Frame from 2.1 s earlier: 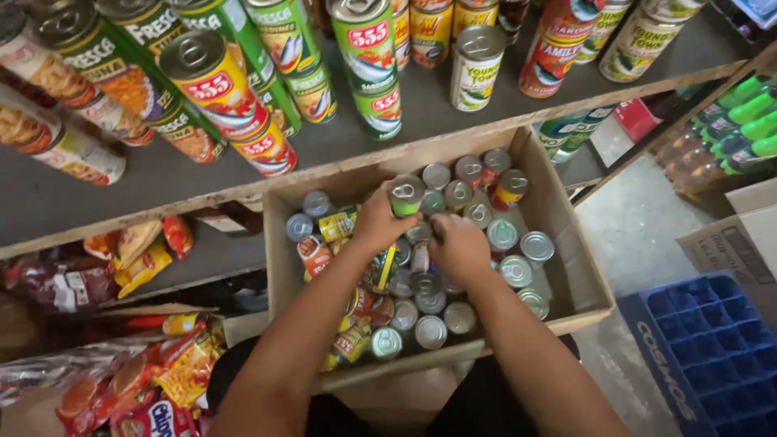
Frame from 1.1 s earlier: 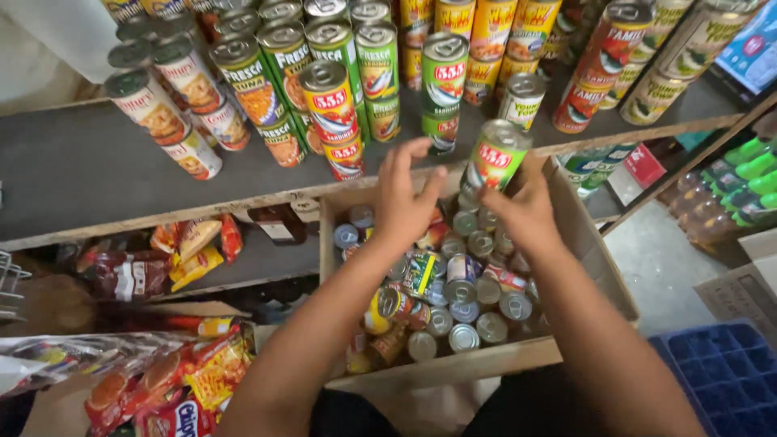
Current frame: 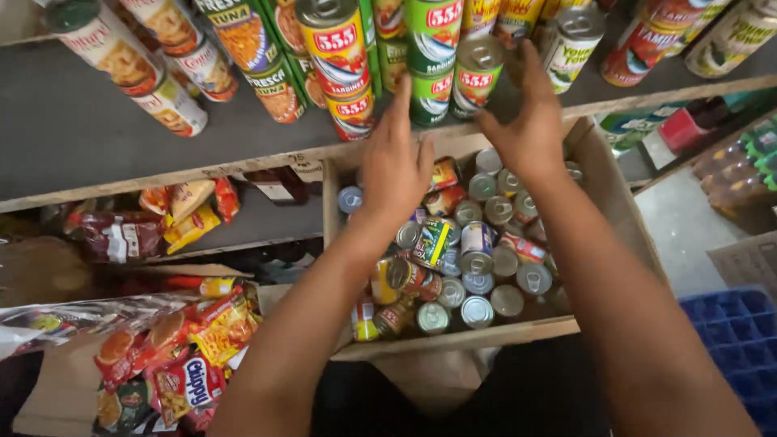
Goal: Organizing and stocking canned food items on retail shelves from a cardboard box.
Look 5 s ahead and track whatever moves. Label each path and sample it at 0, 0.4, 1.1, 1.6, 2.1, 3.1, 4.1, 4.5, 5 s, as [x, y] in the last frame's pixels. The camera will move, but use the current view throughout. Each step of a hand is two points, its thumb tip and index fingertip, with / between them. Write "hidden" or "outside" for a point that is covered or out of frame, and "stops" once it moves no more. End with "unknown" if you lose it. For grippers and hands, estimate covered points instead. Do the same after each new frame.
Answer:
red and yellow 555 sardines can: [528, 202] [528, 202] [528, 202] [528, 202] [533, 186] [542, 183] [265, 96] [245, 65] [266, 63]
red and yellow 555 sardines can: hidden hidden hidden hidden hidden [468, 180] [293, 139] [295, 126] [303, 129]
green and yellow Young's Town can: [433, 242] [443, 233] [443, 202] [443, 184] stops
left hand: [431, 137]/[401, 80] [455, 257]/[448, 205] [478, 188]/[480, 180] [507, 237]/[502, 219] [505, 181]/[515, 155] [473, 182]/[461, 145] [285, 108]/[243, 84] [299, 134]/[259, 95] [298, 137]/[263, 98]
right hand: [479, 112]/[527, 44] [501, 219]/[497, 203] [510, 270]/[516, 254] [541, 205]/[543, 177] [542, 176]/[554, 164] [565, 165]/[559, 171] [233, 115]/[225, 19] [228, 99]/[211, 39] [241, 71]/[235, 25]

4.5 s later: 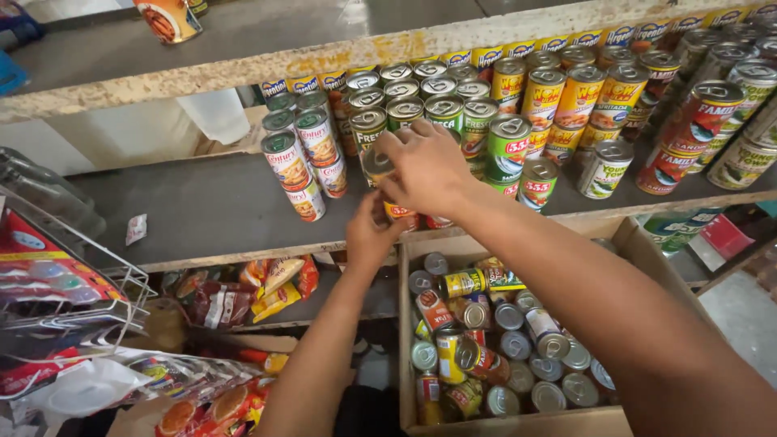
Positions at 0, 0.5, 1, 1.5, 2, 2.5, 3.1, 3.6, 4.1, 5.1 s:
red and yellow 555 sardines can: [384, 170] [392, 169] [403, 178] stops
red Family sardines can: [482, 361] [482, 361] [482, 361] [482, 361] [483, 341] [549, 279] [558, 253] stops
yellow Wow Ulam can: [449, 356] [449, 356] [449, 356] [449, 356] [449, 356] [449, 356] [471, 335] [511, 297] [547, 279] [619, 291]
left hand: [409, 217]/[383, 190] [405, 220]/[382, 192] [407, 220]/[382, 193] [463, 296]/[459, 286] [464, 326]/[443, 293] [451, 303]/[442, 287] [480, 324]/[463, 303] [522, 310]/[500, 289] [523, 345]/[515, 330] [527, 278]/[526, 270]
right hand: [385, 189]/[385, 155] [391, 173]/[396, 147] [416, 195]/[428, 171] [512, 283]/[516, 277] [486, 379]/[482, 339] [535, 292]/[559, 279] [507, 319]/[504, 300] [519, 297]/[532, 272] [542, 288]/[565, 258] [612, 305]/[628, 271]

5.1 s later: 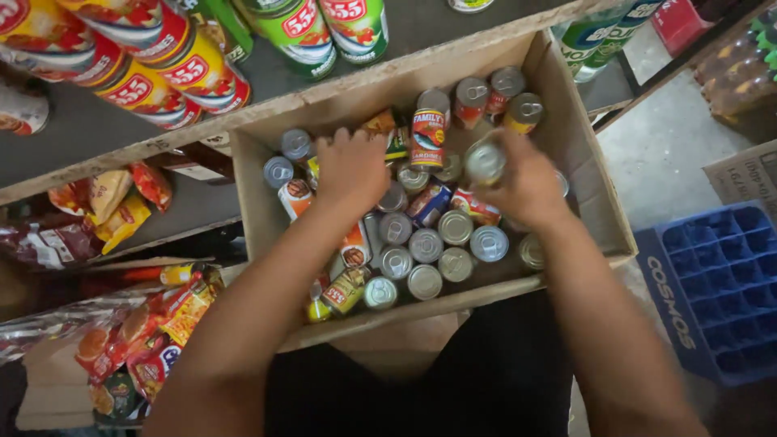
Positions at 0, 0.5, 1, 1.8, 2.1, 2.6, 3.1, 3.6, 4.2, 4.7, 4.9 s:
red and yellow 555 sardines can: [521, 117] [521, 117] [512, 126] [480, 152] [493, 142] [523, 123] [533, 125] [544, 118] [577, 112] [565, 108] [553, 109]
yellow 555 Spanish-style sardines can: hidden hidden hidden [528, 256] [528, 256] [528, 256] [528, 256] [528, 256] [498, 225] [469, 195] [439, 182]
yellow Wow Ulam can: [484, 166] [432, 197] [426, 202] [414, 211] [429, 198] [449, 160] [472, 145] [485, 115] stops
left hand: [376, 169]/[375, 157] [438, 148]/[433, 138] [513, 138]/[528, 110] [411, 157]/[399, 140] [416, 216]/[432, 192] [468, 262]/[479, 218] [470, 198]/[486, 183] [487, 259]/[509, 210] [521, 260]/[555, 253] [463, 215]/[463, 167] [443, 196]/[432, 153]
right hand: [474, 187]/[495, 138] [452, 209]/[462, 195] [509, 166]/[506, 170] [470, 183]/[495, 135] [486, 171]/[512, 127] [506, 149]/[546, 110] [515, 144]/[560, 107] [520, 140]/[571, 106] [544, 131]/[599, 102] [538, 129]/[590, 103] [524, 128]/[571, 109]

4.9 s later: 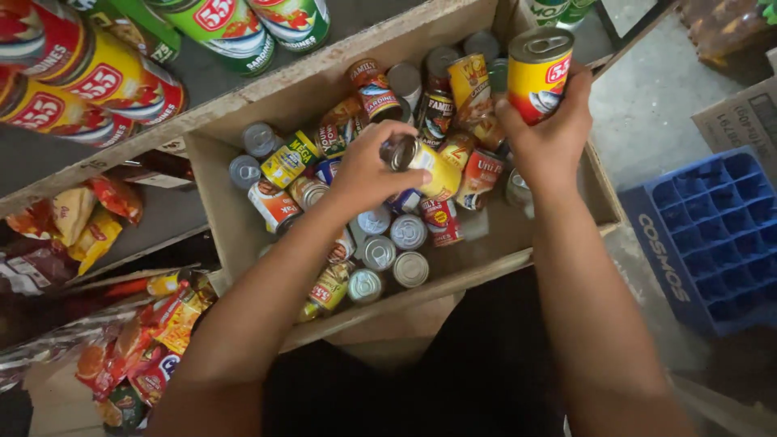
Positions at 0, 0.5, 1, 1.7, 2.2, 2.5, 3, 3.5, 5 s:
red and yellow 555 sardines can: [538, 75] [484, 108] [458, 126] [314, 119] [234, 158] [284, 121] [173, 145] outside outside
yellow 555 Spanish-style sardines can: [421, 165] [407, 164] [337, 214] [317, 210] [308, 210] [329, 178] [220, 212] outside [16, 149]
left hand: [426, 179]/[411, 135] [372, 147]/[395, 175] [305, 228]/[367, 211] [331, 260]/[309, 169] [331, 262]/[310, 161] [359, 221]/[316, 137] [245, 215]/[142, 146] outside [46, 149]/outside
right hand: [505, 100]/[553, 75] [464, 132]/[499, 99] [442, 145]/[460, 119] [308, 149]/[336, 69] [232, 217]/[269, 71] [276, 180]/[313, 73] [211, 218]/[214, 122] outside [246, 199]/[237, 176]

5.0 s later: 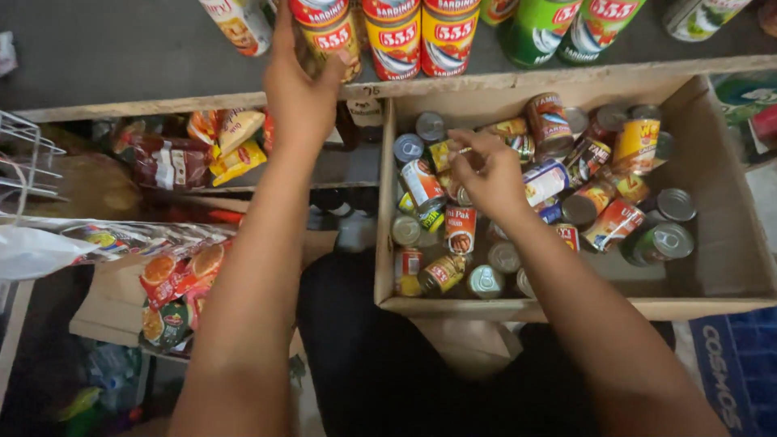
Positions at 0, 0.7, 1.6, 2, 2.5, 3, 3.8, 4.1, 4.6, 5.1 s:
red and yellow 555 sardines can: [318, 7] hidden hidden hidden hidden outside stops
yellow 555 Spanish-style sardines can: [331, 46] [330, 63] stops
red and yellow 555 sardines can: [442, 274] hidden [467, 242] [497, 223] [496, 216] [534, 204] [585, 192] [633, 137] [601, 137] [585, 93]
red and yellow 555 sardines can: [409, 272] [409, 272] [409, 272] [412, 290] [441, 221] [470, 203] [473, 218] [485, 197] [504, 206] [514, 188]
left hand: [344, 55]/outside [416, 235]/[415, 231] [476, 218]/[446, 207] [422, 270]/[418, 265] [426, 230]/[426, 215] [437, 217]/[413, 179] [483, 255]/[476, 191] [489, 227]/[476, 159] [501, 224]/[499, 158] [547, 212]/[494, 145]
right hand: [452, 156]/[450, 135] [431, 286]/[421, 278] [463, 266]/[452, 226] [487, 246]/[489, 218] [484, 236]/[481, 213] [523, 213]/[504, 178] [559, 203]/[549, 150] [596, 150]/[594, 88] [578, 162]/[554, 69] [572, 131]/[563, 61]

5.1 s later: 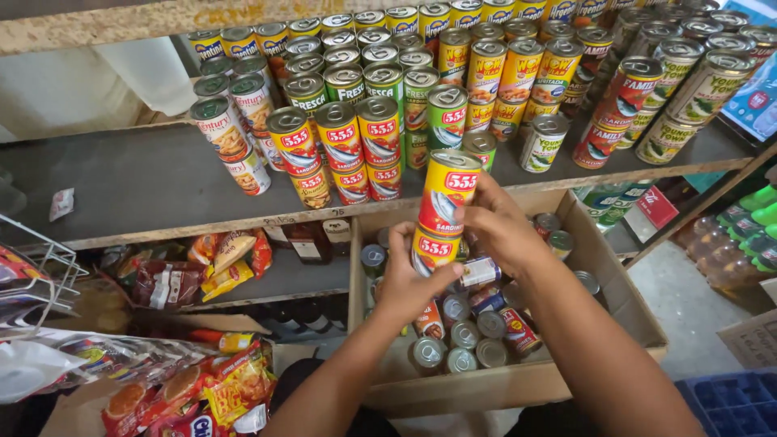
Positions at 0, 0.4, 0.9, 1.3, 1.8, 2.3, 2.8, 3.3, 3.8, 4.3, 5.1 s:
green 555 sardines can: [480, 149] [480, 149] [480, 149] [480, 149] [480, 149] [480, 149] [480, 149] [480, 149] [480, 149] [481, 165] [496, 132]
red and yellow 555 sardines can: [448, 192] [446, 179] [506, 70] outside outside outside outside hidden hidden hidden hidden
red and yellow 555 sardines can: [433, 251] [426, 221] [461, 161] outside outside outside outside outside hidden hidden hidden
stack of two green 555 sardines cans: [447, 124] [447, 124] [447, 124] [447, 124] [447, 124] [447, 124] [447, 124] [447, 124] [447, 124] [448, 144] [444, 135]
left hand: [458, 265]/[422, 229] [444, 228]/[409, 199] [473, 171]/[443, 108] outside outside outside outside [412, 15]/[414, 4] [437, 204]/[429, 173] [459, 187]/[417, 150] [440, 186]/[411, 150]
right hand: [454, 212]/[447, 177] [427, 225]/[452, 168] [465, 149]/[508, 62] outside outside outside outside [434, 13]/outside [477, 169]/[482, 150] [469, 181]/[504, 154] [474, 162]/[512, 131]

